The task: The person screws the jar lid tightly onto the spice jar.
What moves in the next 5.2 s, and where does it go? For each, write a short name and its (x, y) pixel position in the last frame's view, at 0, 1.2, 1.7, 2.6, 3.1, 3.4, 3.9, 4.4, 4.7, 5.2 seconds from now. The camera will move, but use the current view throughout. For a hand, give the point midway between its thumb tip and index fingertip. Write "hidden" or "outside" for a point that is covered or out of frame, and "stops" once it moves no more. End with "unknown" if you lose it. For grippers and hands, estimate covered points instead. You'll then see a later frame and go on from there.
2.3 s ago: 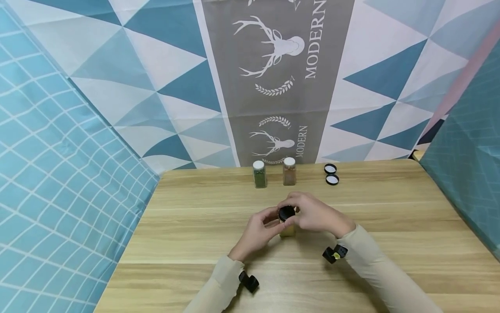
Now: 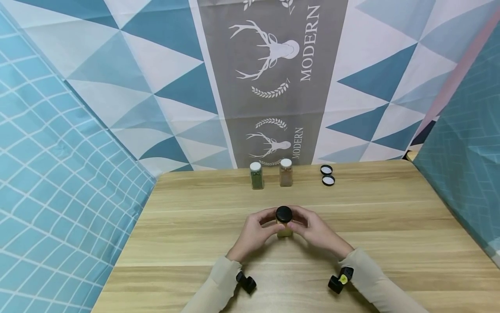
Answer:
yellow spice jar: (284, 226) (276, 224) (268, 220) (264, 217) (260, 215) (258, 214) (256, 212) (254, 210) (250, 208) (247, 206)
black jar lid: (284, 214) (275, 211) (266, 207) (262, 204) (258, 203) (255, 201) (254, 200) (251, 198) (248, 196) (244, 194)
left hand: (281, 219) (271, 216) (262, 212) (257, 210) (253, 207) (251, 206) (249, 204) (246, 202) (243, 200) (239, 197)
right hand: (280, 218) (273, 217) (265, 214) (259, 210) (256, 208) (254, 207) (252, 205) (249, 203) (246, 201) (242, 199)

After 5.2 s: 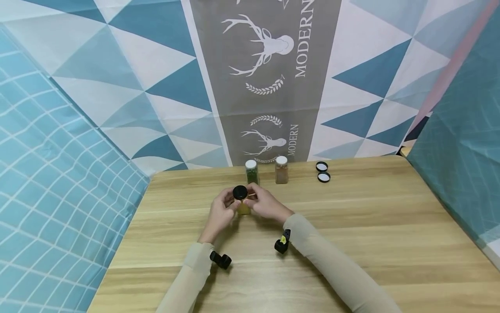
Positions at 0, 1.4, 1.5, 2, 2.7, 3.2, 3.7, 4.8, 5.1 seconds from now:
yellow spice jar: (243, 204) (238, 198) (238, 198) (236, 196) (234, 193) (233, 191) (232, 189) (229, 181) (225, 179)
black jar lid: (240, 192) (235, 186) (234, 186) (233, 184) (231, 180) (230, 179) (229, 178) (226, 172) (223, 170)
left hand: (235, 196) (230, 190) (229, 190) (228, 188) (226, 184) (225, 183) (219, 181) (218, 178) (215, 176)
right hand: (238, 198) (233, 191) (232, 190) (232, 188) (230, 184) (229, 181) (229, 179) (227, 179) (224, 179)

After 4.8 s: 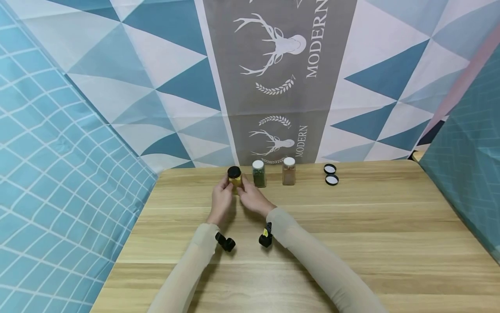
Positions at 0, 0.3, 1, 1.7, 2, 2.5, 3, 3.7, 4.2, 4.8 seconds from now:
left hand: (225, 177) (223, 175) (220, 176) (212, 178) (216, 182) (231, 194) (248, 186) (249, 174) stops
right hand: (234, 178) (231, 178) (229, 181) (233, 186) (238, 193) (273, 202) unknown

